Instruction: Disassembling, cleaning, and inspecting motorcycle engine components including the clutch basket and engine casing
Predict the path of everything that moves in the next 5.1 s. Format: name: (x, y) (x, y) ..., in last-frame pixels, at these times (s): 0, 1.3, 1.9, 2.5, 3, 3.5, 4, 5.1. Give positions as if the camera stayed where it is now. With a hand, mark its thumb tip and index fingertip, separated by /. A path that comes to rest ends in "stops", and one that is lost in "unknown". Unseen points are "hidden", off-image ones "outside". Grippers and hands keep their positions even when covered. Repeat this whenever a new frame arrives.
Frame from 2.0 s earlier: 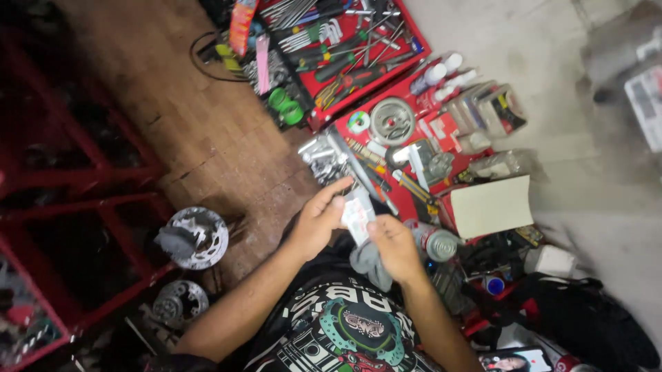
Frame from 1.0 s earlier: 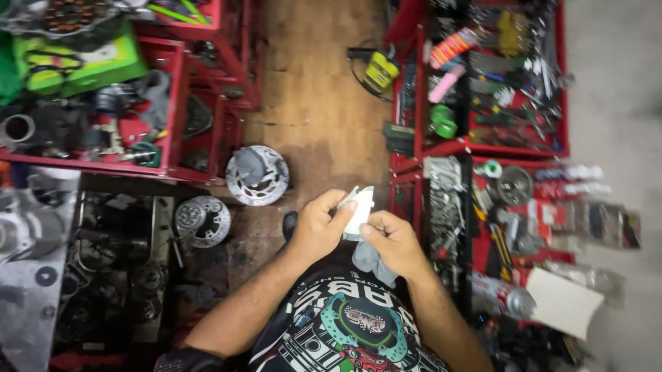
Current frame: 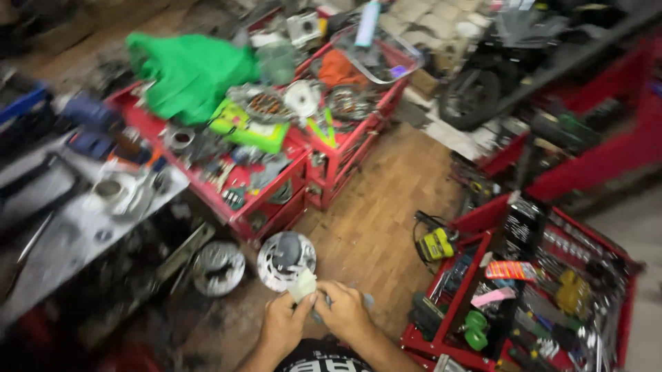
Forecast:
small white parts packet: (303, 286) outside outside (98, 330) (66, 310) (36, 310) (53, 305) (146, 296)
gray cloth rag: (364, 302) hidden hidden hidden hidden hidden (76, 326) (147, 334)
left hand: (310, 297)/(311, 296) outside outside (113, 333)/(115, 347) (79, 317)/(80, 328) (21, 312)/(14, 330) (43, 313)/(38, 326) (154, 316)/(155, 313)
right hand: (317, 295)/(314, 287) outside outside (110, 331)/(126, 328) (92, 314)/(92, 308) (59, 310)/(64, 307) (77, 310)/(82, 305) (144, 312)/(153, 312)

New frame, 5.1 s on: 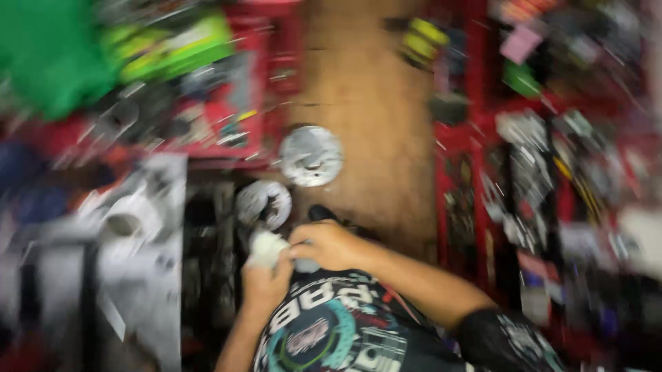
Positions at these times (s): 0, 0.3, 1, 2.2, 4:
small white parts packet: (267, 249) (260, 247) (316, 274) (363, 255) (359, 166)
gray cloth rag: (306, 263) (309, 281) (353, 312) (421, 253) (392, 155)
left hand: (285, 255)/(281, 254) (275, 256)/(271, 242) (331, 278)/(323, 267) (383, 261)/(384, 253) (378, 167)/(354, 164)
right hand: (287, 255)/(290, 250) (300, 266)/(301, 258) (350, 294)/(350, 288) (436, 254)/(413, 233) (564, 27)/(593, 14)

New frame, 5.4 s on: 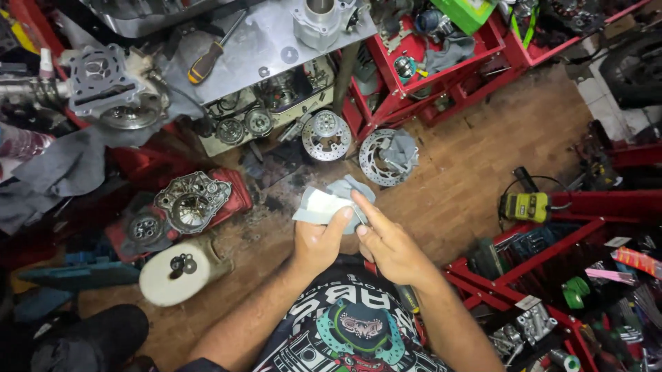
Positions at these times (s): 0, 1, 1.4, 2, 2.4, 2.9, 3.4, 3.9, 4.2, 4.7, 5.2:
small white parts packet: (323, 208) (354, 194) (355, 187) (356, 193) (362, 209) (356, 209) (372, 218) (360, 207) (332, 196) (321, 164) (326, 117)
gray cloth rag: (352, 196) (381, 215) (382, 225) (381, 233) (382, 229) (384, 232) (392, 239) (369, 236) (342, 221) (335, 173) (347, 148)
thin metal blade: (359, 214) (389, 208) hidden hidden hidden hidden (431, 229) (395, 222) (368, 205) (388, 160) (404, 123)
left hand: (356, 209)/(345, 196) (383, 205)/(377, 202) (379, 202)/(374, 210) (382, 199)/(379, 213) (381, 210)/(378, 202) (384, 217)/(382, 208) (399, 225)/(393, 223) (376, 217)/(376, 212) (346, 203)/(349, 196) (343, 160)/(342, 160) (345, 126)/(336, 125)
right hand: (362, 230)/(350, 198) (396, 219)/(384, 192) (394, 218)/(381, 188) (392, 215)/(381, 197) (394, 212)/(384, 198) (397, 219)/(388, 204) (405, 230)/(403, 220) (387, 220)/(386, 214) (359, 200)/(355, 200) (345, 165)/(341, 160) (384, 128)/(382, 124)

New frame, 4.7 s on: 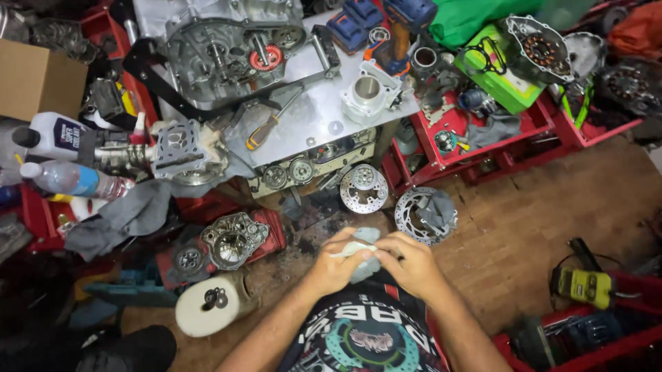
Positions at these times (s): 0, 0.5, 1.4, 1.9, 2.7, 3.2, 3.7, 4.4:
small white parts packet: (353, 249) (362, 193) (449, 77) (435, 149) hidden hidden hidden hidden
gray cloth rag: (365, 261) (380, 223) (448, 108) (414, 172) (323, 204) (388, 227) (465, 255) (441, 254)
thin metal blade: (420, 244) (439, 204) (459, 306) (449, 296) (485, 301) hidden hidden hidden
tiny metal pin: hidden (418, 208) hidden hidden hidden hidden hidden (441, 237)
left hand: (374, 250)/(373, 248) (380, 203)/(371, 199) (454, 83)/(447, 96) (430, 159)/(429, 167) (333, 191)/(321, 194) unknown
right hand: (376, 251)/(372, 246) (418, 208)/(416, 204) (453, 290)/(451, 293) (443, 284)/(440, 288) (480, 286)/(480, 291) outside outside (446, 245)/(441, 236)

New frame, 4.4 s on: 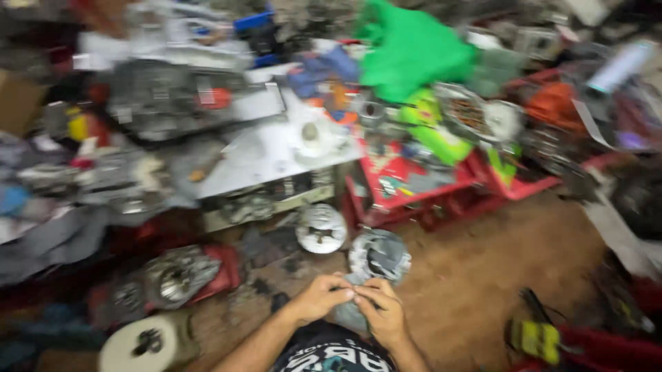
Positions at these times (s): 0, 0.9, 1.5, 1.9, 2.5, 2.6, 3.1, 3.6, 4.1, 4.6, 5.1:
gray cloth rag: (352, 308) (243, 214) (230, 166) (232, 141) (223, 125) (221, 122) (221, 115) (222, 112) (220, 110) stops
tiny metal pin: (354, 290) (241, 200) (229, 148) (220, 132) (224, 82) (221, 80) (224, 78) (224, 79) hidden hidden hidden
left hand: (354, 294)/(356, 297) (245, 206)/(248, 207) (232, 155)/(236, 152) (223, 148)/(231, 135) (219, 124)/(223, 111) (218, 122)/(218, 106) (221, 121)/(218, 103) (222, 121)/(219, 101) (220, 116)/(220, 99) stops
right hand: (357, 299)/(354, 289) (238, 197)/(236, 194) (227, 142)/(226, 139) (222, 116)/(223, 117) (225, 84)/(226, 84) (224, 81)/(225, 82) (225, 79)/(226, 78) (227, 79)/(225, 78) (227, 77)/(228, 84) (228, 75)/(228, 81) (233, 81)/(232, 83)

